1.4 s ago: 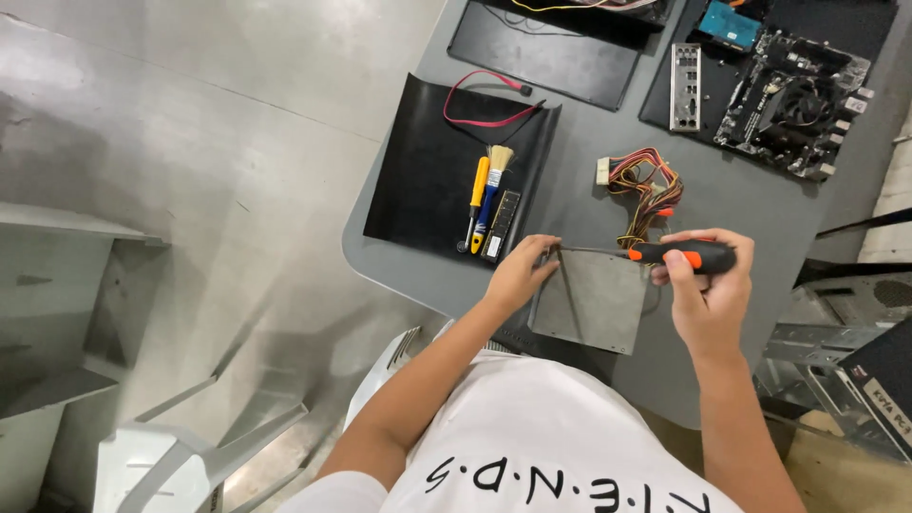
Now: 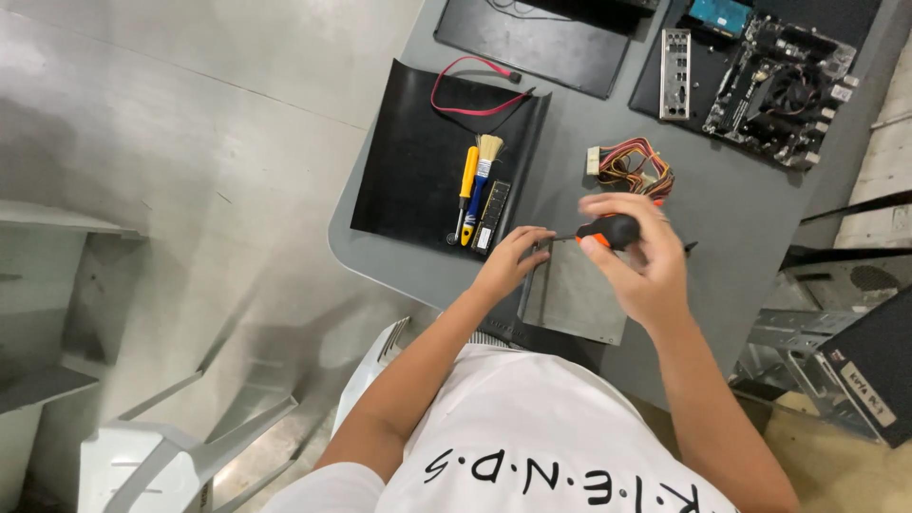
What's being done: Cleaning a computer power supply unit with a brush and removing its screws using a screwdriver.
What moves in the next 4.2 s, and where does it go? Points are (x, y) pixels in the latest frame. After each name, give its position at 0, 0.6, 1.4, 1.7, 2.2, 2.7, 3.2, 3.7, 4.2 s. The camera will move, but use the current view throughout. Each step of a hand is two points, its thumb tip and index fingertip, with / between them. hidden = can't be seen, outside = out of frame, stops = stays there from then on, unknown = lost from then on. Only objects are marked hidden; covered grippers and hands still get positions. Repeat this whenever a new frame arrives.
black and orange screwdriver: (601, 234) (585, 192) (615, 215) (606, 211) (586, 215) (626, 218) (622, 215) (626, 223) (597, 200)
right hand: (577, 238)/(589, 214) (617, 154)/(580, 173) (646, 183)/(620, 199) (635, 181)/(610, 198) (589, 203)/(607, 193) (685, 197)/(660, 200) (680, 188)/(656, 191) (688, 205)/(663, 203) (635, 172)/(620, 173)

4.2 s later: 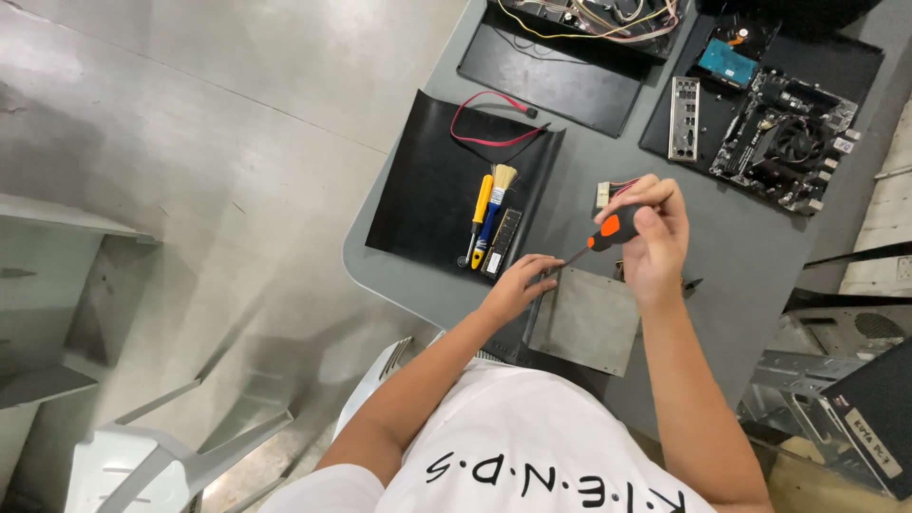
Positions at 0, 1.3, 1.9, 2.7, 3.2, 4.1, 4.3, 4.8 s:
black and orange screwdriver: (606, 234) (607, 237) (615, 238) (624, 241) (609, 244) (615, 261) (616, 275) (640, 258)
left hand: (555, 279)/(562, 263) (608, 262)/(602, 229) (596, 274)/(626, 231) (613, 275)/(620, 244) (615, 279)/(619, 237) (547, 285)/(552, 262) stops
right hand: (643, 210)/(628, 209) (589, 235)/(622, 212) (645, 247)/(627, 213) (618, 242)/(639, 214) (632, 221)/(628, 218) (703, 235)/(644, 246) (609, 287)/(667, 258) (661, 242)/(680, 241)

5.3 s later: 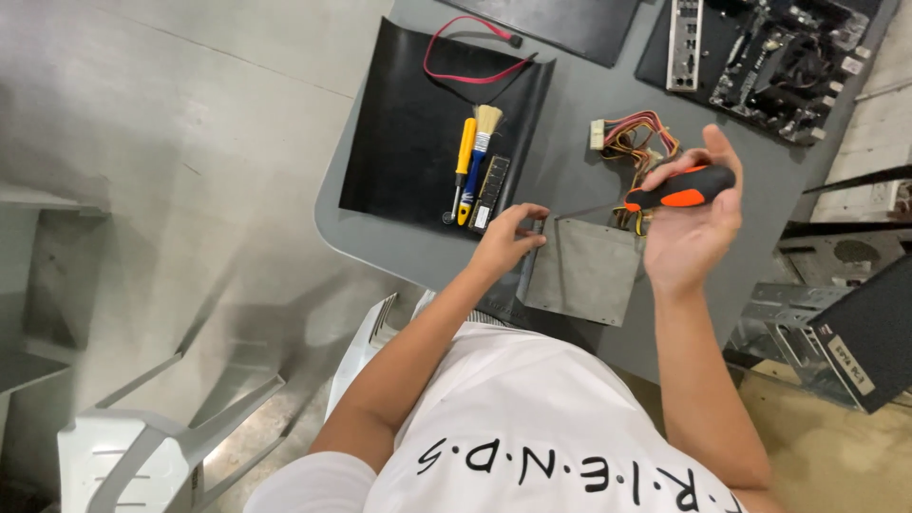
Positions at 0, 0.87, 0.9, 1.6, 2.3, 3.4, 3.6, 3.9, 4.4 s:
black and orange screwdriver: (661, 194) (638, 198) (637, 196) (610, 153) (651, 194) (814, 342) (808, 346) (805, 340) (804, 337)
left hand: (542, 238)/(548, 214) (623, 220)/(644, 176) (626, 217)/(646, 175) (621, 182)/(618, 133) (640, 203)/(627, 191) (531, 214)/(543, 232) (549, 211)/(548, 221) (557, 218)/(548, 213) (558, 214)/(549, 213)
right hand: (728, 189)/(707, 136) (639, 218)/(674, 138) (634, 218)/(690, 133) (636, 202)/(659, 194) (621, 204)/(689, 158) (817, 342)/(879, 343) (814, 343)/(869, 346) (809, 336)/(868, 340) (805, 332)/(861, 335)

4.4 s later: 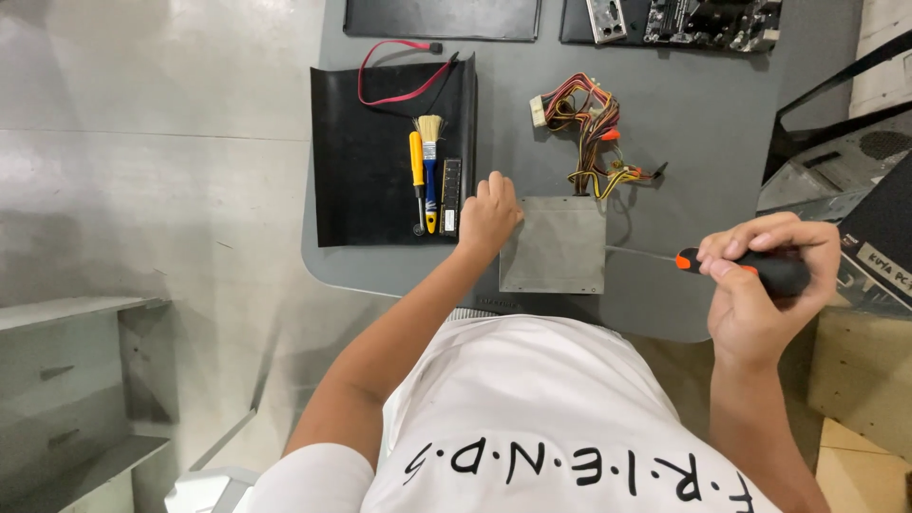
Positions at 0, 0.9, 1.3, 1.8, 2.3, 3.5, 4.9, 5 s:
black and orange screwdriver: (715, 265) (639, 278) (643, 278) (641, 275) (635, 268) (640, 275) (565, 194) (555, 189)
left hand: (509, 200)/(498, 202) (500, 200)/(509, 203) (499, 206)/(504, 198) (497, 200)/(500, 210) (487, 205)/(491, 221) (514, 212)/(506, 186) (496, 212)/(500, 190) (496, 209)/(500, 194)
right hand: (718, 260)/(765, 249) (623, 267)/(646, 267) (623, 266)/(641, 266) (630, 262)/(648, 263) (627, 256)/(646, 253) (637, 264)/(656, 262) (552, 174)/(584, 179) (540, 172)/(571, 175)

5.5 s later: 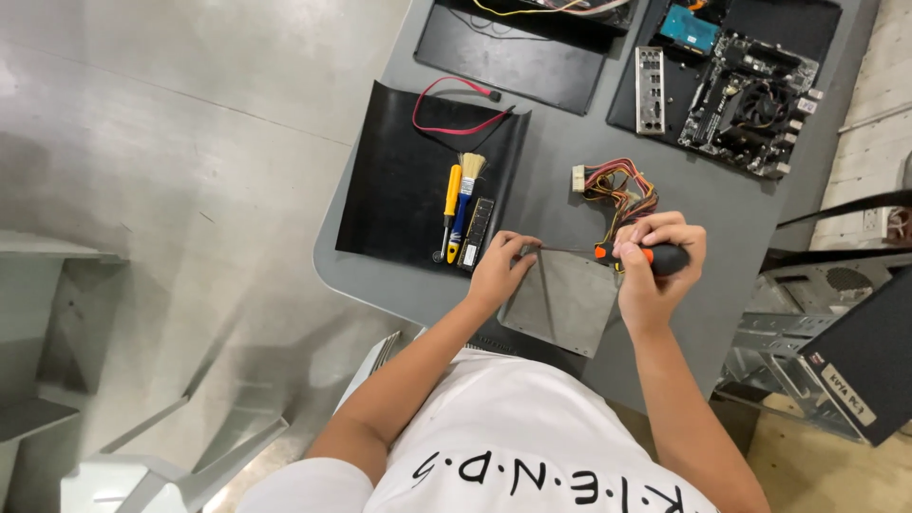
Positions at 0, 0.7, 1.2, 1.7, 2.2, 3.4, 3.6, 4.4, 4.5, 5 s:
black and orange screwdriver: (628, 255) (604, 253) (604, 257) (594, 258) (574, 272) (601, 257) (595, 260) (603, 247) (603, 259) (606, 249)
right hand: (625, 235)/(649, 246) (600, 263)/(616, 240) (633, 257)/(620, 246) (643, 247)/(605, 248) (550, 285)/(580, 258) (574, 248)/(598, 191) (611, 236)/(611, 205) (614, 268)/(612, 223) (592, 248)/(638, 208) (668, 205)/(658, 219)

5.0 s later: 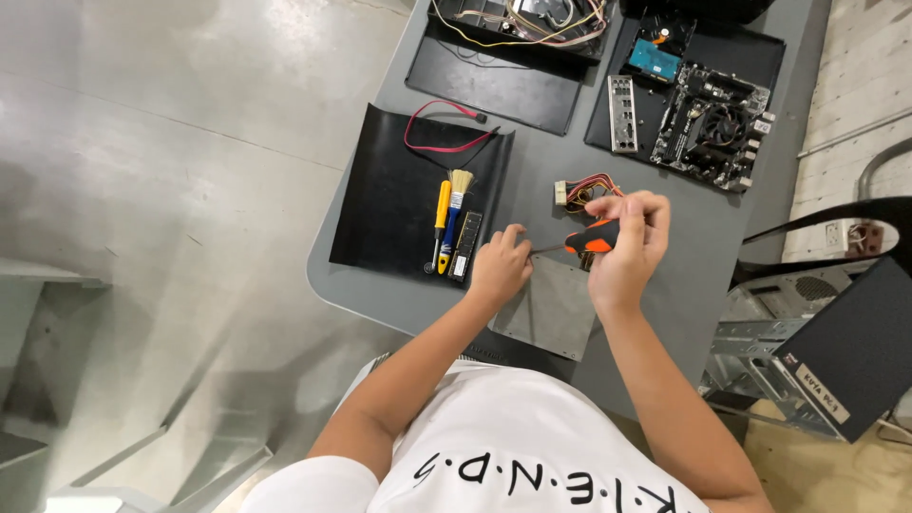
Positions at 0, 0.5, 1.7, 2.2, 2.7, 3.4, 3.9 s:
black and orange screwdriver: (586, 241) (579, 250) (616, 326) (634, 297) (609, 252) (647, 333) (677, 343)
left hand: (526, 260)/(520, 253) (524, 255)/(519, 253) (527, 257)/(520, 255) (527, 253)/(527, 250) (521, 256)/(522, 252) (527, 250)/(523, 250) (520, 227)/(521, 225)
right hand: (638, 199)/(630, 212) (583, 222)/(600, 237) (636, 299)/(619, 316) (675, 290)/(643, 294) (642, 242)/(620, 250) (682, 341)/(665, 339) (686, 339)/(681, 334)

